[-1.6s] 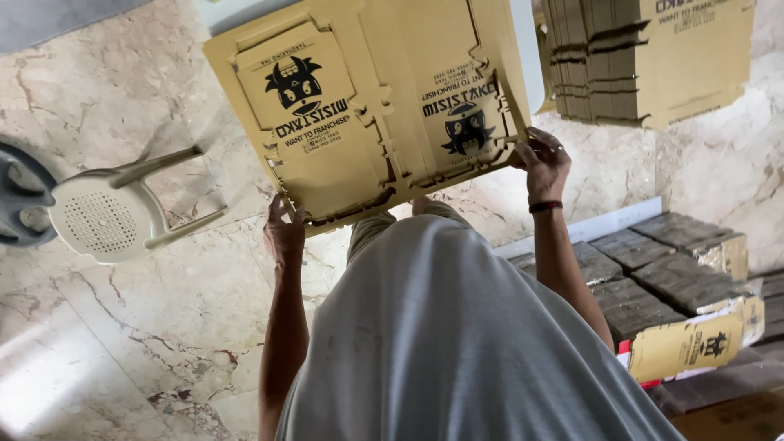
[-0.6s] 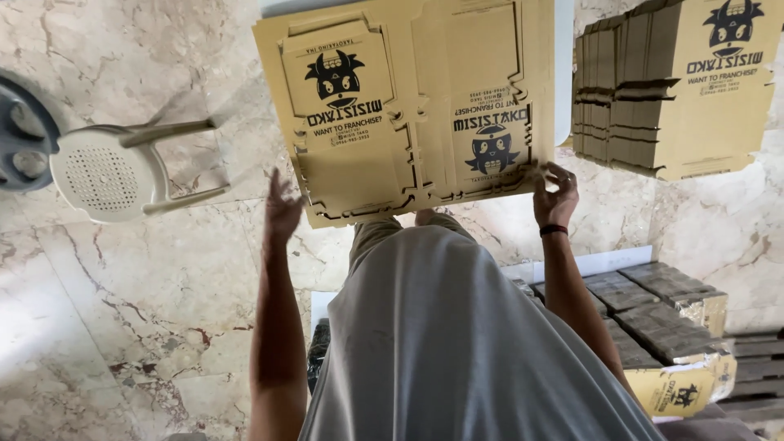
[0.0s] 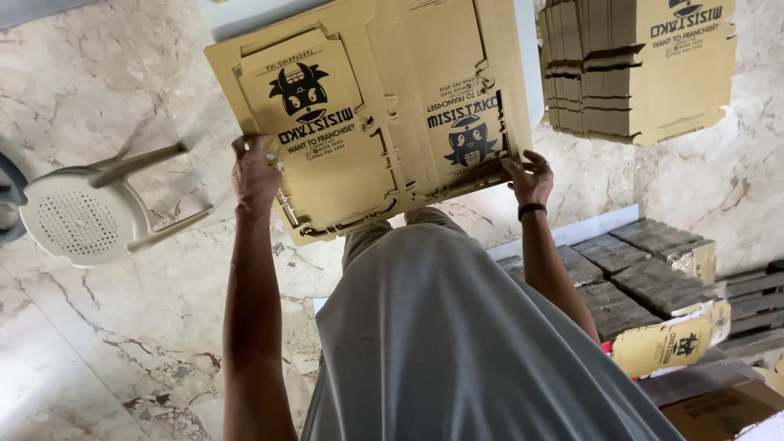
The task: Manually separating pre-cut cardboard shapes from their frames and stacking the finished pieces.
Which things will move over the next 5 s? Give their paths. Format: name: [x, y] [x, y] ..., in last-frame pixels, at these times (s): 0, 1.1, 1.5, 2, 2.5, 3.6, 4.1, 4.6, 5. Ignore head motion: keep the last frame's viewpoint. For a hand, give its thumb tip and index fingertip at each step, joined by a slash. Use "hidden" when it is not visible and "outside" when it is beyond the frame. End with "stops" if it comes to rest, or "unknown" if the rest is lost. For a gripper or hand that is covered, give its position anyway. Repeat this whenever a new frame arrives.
cardboard offcut frame: [382, 108] [381, 116] [378, 118] [383, 123] [382, 125] [384, 127] [386, 130] [384, 116] [388, 119]
right hand: [505, 163]/[526, 153] [493, 109]/[487, 69] [513, 106]/[518, 88] [469, 188]/[469, 185] [483, 177]/[473, 174] [471, 190]/[466, 189] [481, 182]/[467, 174] [478, 195]/[471, 193] [476, 190]/[473, 189]

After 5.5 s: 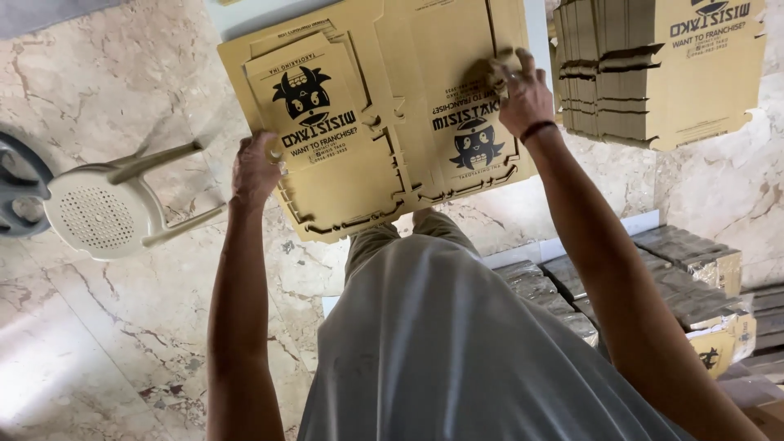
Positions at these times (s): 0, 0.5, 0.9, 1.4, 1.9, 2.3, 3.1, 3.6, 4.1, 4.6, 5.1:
cardboard offcut frame: [392, 108] [401, 111] [414, 109] [422, 114] [422, 109] [420, 112] [422, 107] [431, 103] [420, 108] stops
left hand: [272, 165]/[278, 136] [289, 160]/[293, 133] [294, 155]/[305, 135] [307, 161]/[312, 127] [302, 143]/[314, 122] [299, 146]/[313, 119] [299, 143]/[314, 122] [301, 141]/[312, 121] [301, 143]/[312, 120] [300, 141]/[309, 122] [302, 148]/[313, 117]
right hand: [521, 100]/[497, 65] [534, 105]/[514, 79] [540, 97]/[525, 69] [556, 103]/[538, 86] [549, 106]/[533, 89] [533, 111]/[531, 83] [559, 103]/[545, 80] [588, 87]/[584, 60] [554, 107]/[534, 70] [563, 108]/[536, 68] [561, 115]/[536, 83]

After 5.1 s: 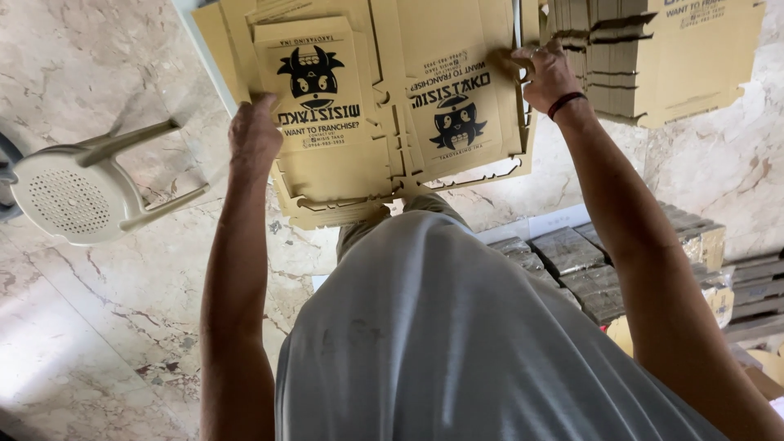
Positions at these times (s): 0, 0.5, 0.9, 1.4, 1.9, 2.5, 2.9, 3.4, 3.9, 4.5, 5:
cardboard offcut frame: [394, 88] [398, 84] [395, 63] [384, 83] [389, 83] [384, 46] outside outside outside outside outside
left hand: [267, 129]/[278, 94] [271, 123]/[284, 102] [239, 100]/[254, 87] [269, 118]/[272, 101] [257, 126]/[267, 100] [217, 99]/[228, 89] outside outside outside outside [199, 52]/[132, 21]
right hand: [539, 91]/[514, 56] [533, 97]/[520, 75] [581, 66]/[553, 31] [523, 79]/[498, 49] [522, 82]/[504, 48] outside outside outside outside outside outside

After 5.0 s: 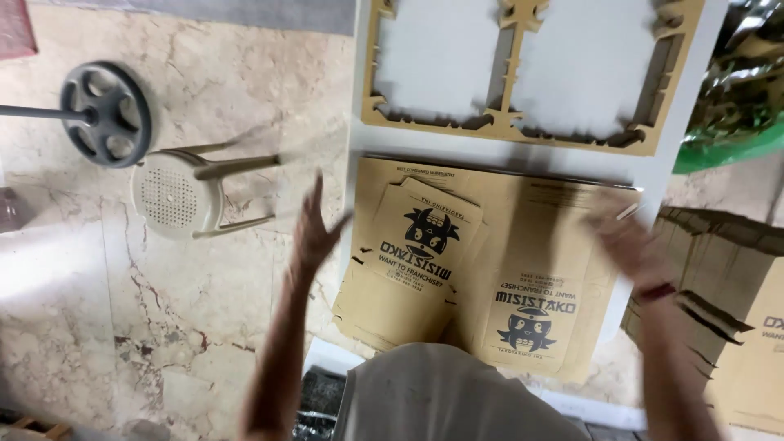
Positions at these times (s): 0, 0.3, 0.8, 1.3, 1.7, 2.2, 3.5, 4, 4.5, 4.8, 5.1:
bunch of cut-out box blanks: [410, 260] [405, 273] [395, 296] [461, 307] [721, 347] [777, 330] outside stops
printed pre-cut cardboard sheets: [492, 263] [492, 263] [492, 263] [492, 263] [492, 263] [492, 263] [492, 263] [489, 262] [476, 262] [480, 243] [475, 244]
left hand: [351, 208]/[316, 169] [363, 314]/[343, 301] [361, 368]/[358, 359] [419, 367]/[413, 334] [637, 367]/[627, 330] outside/[745, 301] [721, 372]/[720, 328] [362, 285]/[352, 267] [368, 301]/[362, 283] [405, 408]/[423, 405] outside
right hand: [598, 210]/[624, 183] [440, 353]/[455, 304] [450, 335]/[456, 317] [515, 385]/[524, 358] outside outside outside [578, 341]/[590, 339] [579, 343]/[595, 351] [584, 345]/[587, 353] [587, 341]/[588, 344]

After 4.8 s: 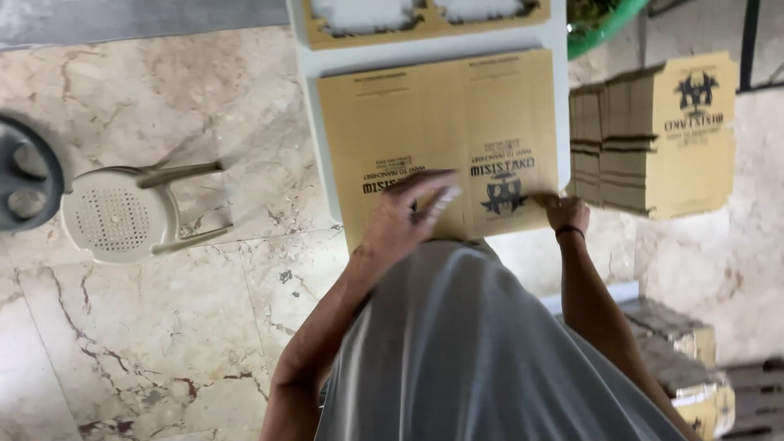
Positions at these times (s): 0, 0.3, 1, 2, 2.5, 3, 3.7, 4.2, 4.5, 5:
printed pre-cut cardboard sheets: [443, 147] [444, 152] [459, 148] [451, 153] [447, 145] [466, 148] [485, 161] [491, 173] [468, 162] [459, 157]
left hand: [446, 191]/[461, 174] [586, 369]/[610, 346] [750, 370]/[778, 351] [376, 220]/[342, 200] [392, 226]/[351, 198] [380, 231]/[349, 200] [352, 228]/[341, 219] [360, 245]/[342, 233] [347, 244]/[335, 227] [350, 232]/[342, 224]
right hand: [554, 195]/[557, 206] [554, 196]/[555, 202] [554, 205]/[558, 201] [546, 198]/[551, 207] [546, 194]/[554, 205] [553, 191]/[561, 189] [544, 204]/[540, 208] [534, 218]/[530, 226] [535, 210]/[540, 217] [534, 197]/[547, 198]

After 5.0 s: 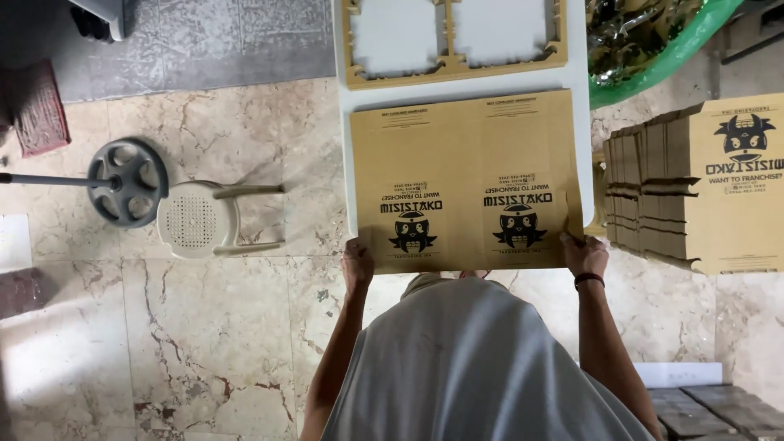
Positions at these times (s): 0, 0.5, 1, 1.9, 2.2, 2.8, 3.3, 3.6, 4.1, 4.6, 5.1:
printed pre-cut cardboard sheets: [466, 184] [461, 178] [460, 180] [462, 180] [462, 179] [465, 176] [470, 174] [469, 181] [468, 211] [461, 207] [471, 189]
left hand: [369, 248]/[364, 240] [370, 246]/[364, 238] [370, 246]/[362, 237] [371, 247]/[363, 238] [369, 246]/[363, 238] [370, 247]/[364, 238] [374, 242]/[366, 228] [370, 239]/[365, 227] [366, 270]/[364, 249] [361, 146]/[356, 124] [409, 151]/[389, 129]
right hand: [558, 235]/[575, 239] [565, 233]/[576, 236] [564, 233]/[574, 235] [561, 233]/[573, 236] [561, 235]/[571, 237] [563, 233]/[583, 231] [577, 228]/[587, 217] [567, 242]/[575, 240] [553, 266]/[562, 273] [568, 267]/[558, 265] [572, 255]/[564, 260]

